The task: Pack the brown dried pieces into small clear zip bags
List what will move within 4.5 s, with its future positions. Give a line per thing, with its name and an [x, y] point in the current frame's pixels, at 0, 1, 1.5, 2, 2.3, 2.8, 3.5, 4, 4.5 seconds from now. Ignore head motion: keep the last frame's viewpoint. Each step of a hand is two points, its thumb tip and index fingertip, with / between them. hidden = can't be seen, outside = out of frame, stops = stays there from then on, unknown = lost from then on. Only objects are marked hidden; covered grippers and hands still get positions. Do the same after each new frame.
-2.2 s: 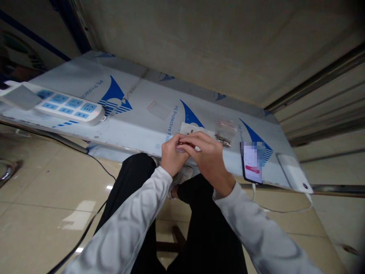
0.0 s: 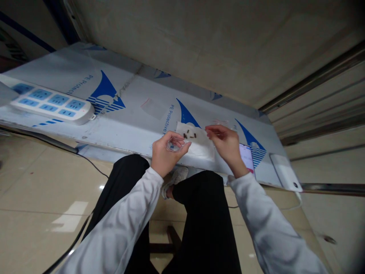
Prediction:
small clear zip bag: [174, 145] [178, 150] [188, 149] [189, 151] [189, 153] [192, 155] [193, 158] [190, 161] [193, 163]
left hand: [190, 144]/[183, 139] [193, 157]/[186, 145] [188, 143]/[185, 142] [190, 145]/[187, 144] [192, 147]/[190, 146] [194, 150]/[192, 149] [197, 153]/[193, 152] [199, 156]/[196, 154] [199, 157]/[195, 157]
right hand: [206, 131]/[204, 129] [181, 159]/[182, 159] [195, 148]/[197, 136] [196, 146]/[196, 145] [195, 149]/[195, 147] [204, 151]/[202, 150] [206, 154]/[203, 154] [200, 157]/[199, 155] [205, 158]/[204, 158]

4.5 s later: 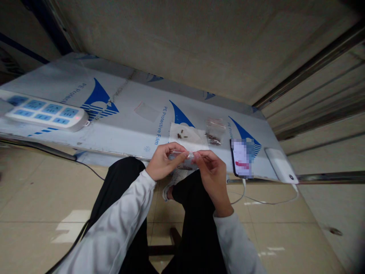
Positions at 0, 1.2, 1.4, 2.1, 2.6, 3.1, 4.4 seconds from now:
small clear zip bag: [187, 161] [215, 129] stops
small clear zip bag: [146, 111] [146, 111] [146, 111] [143, 118] [184, 155] [207, 168] [157, 142]
left hand: [189, 154]/[187, 155] [167, 134]/[168, 137] [159, 134]/[159, 140] [127, 127]/[134, 138] [184, 149]/[185, 154] [201, 173]/[201, 180] [171, 141]/[163, 133]
right hand: [195, 155]/[195, 156] [227, 123]/[230, 123] [227, 113]/[234, 109] [138, 117]/[141, 117] [188, 161]/[183, 148] [214, 173]/[212, 165] [181, 135]/[181, 135]

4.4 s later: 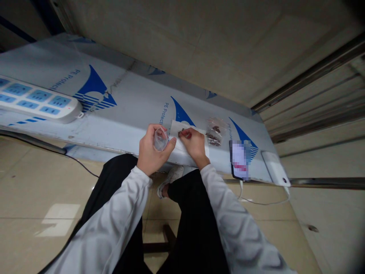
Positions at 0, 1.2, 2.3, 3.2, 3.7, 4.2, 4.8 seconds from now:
small clear zip bag: [160, 140] [173, 147] [179, 154] [173, 144] [183, 148] [187, 155] [199, 158]
left hand: [174, 139]/[167, 131] [182, 149]/[179, 141] [188, 154]/[185, 146] [185, 146]/[178, 135] [187, 150]/[181, 134] [186, 146]/[183, 145] [190, 149]/[187, 148]
right hand: [183, 134]/[182, 134] [181, 146]/[179, 141] [181, 154]/[176, 152] [179, 139]/[180, 141] [193, 148]/[194, 142] [188, 148]/[187, 145] [193, 149]/[191, 148]

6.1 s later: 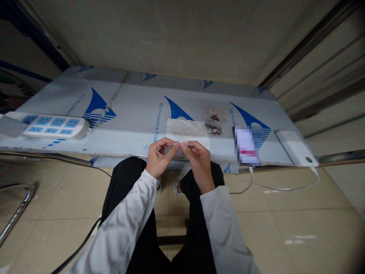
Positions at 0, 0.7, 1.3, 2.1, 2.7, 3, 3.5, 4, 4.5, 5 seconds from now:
small clear zip bag: [180, 151] [182, 150] [181, 151] [214, 112] hidden hidden hidden [141, 95] [154, 139] [165, 143]
bunch of filled clear zip bags: [214, 126] [214, 126] [214, 126] [214, 126] [223, 96] [153, 93] [136, 120] [138, 118] stops
left hand: [180, 145]/[179, 146] [182, 145]/[180, 145] [180, 144]/[182, 148] [170, 136]/[176, 143] [172, 138]/[177, 145] [171, 139]/[176, 148] [161, 138]/[167, 147] [147, 131]/[157, 136] [152, 131]/[153, 132] [167, 140]/[164, 141]
right hand: [183, 147]/[183, 145] [186, 146]/[183, 145] [185, 147]/[184, 145] [213, 117]/[215, 108] [227, 91]/[231, 89] [157, 87]/[162, 83] [144, 114]/[147, 112] [149, 96]/[150, 94] [158, 137]/[152, 137] [162, 136]/[161, 139]

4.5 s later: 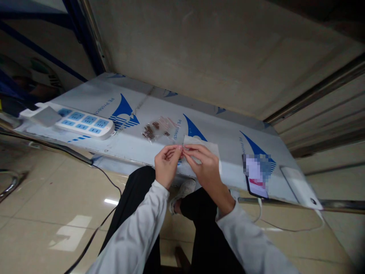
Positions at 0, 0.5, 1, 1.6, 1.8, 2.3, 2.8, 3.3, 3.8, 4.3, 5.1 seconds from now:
small clear zip bag: [182, 155] [192, 161] [200, 160] [201, 181] [222, 196] [208, 226] [218, 212] [216, 161] [199, 142] [200, 142] [235, 139]
left hand: [184, 148]/[181, 148] [195, 159]/[190, 158] [194, 159]/[190, 159] [193, 168]/[190, 169] [170, 180]/[170, 177] [150, 197]/[126, 175] [158, 180]/[139, 169] [159, 180]/[141, 169] [190, 153]/[188, 149] [185, 150]/[183, 148] [172, 125]/[168, 124]
right hand: [187, 154]/[181, 154] [191, 154]/[188, 157] [210, 163]/[206, 157] [199, 183]/[205, 169] [216, 197]/[221, 180] [205, 233]/[210, 209] [214, 216]/[218, 195] [207, 166]/[210, 156] [203, 153]/[202, 147] [211, 154]/[205, 144] [224, 157]/[224, 150]

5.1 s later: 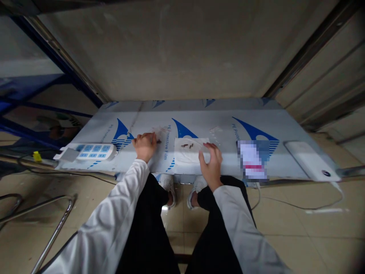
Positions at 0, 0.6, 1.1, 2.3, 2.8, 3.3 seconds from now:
small clear zip bag: [156, 138] [194, 143] [191, 143] [190, 150] [189, 147] [197, 142]
left hand: [156, 134]/[154, 133] [194, 150]/[197, 144] [191, 142]/[192, 143] [182, 149]/[182, 151] [184, 146]/[184, 147] [164, 136]/[170, 144]
right hand: [203, 151]/[204, 144] [196, 140]/[194, 138] [193, 141]/[191, 136] [197, 149]/[194, 149] [186, 156]/[189, 138] [191, 148]/[190, 138]

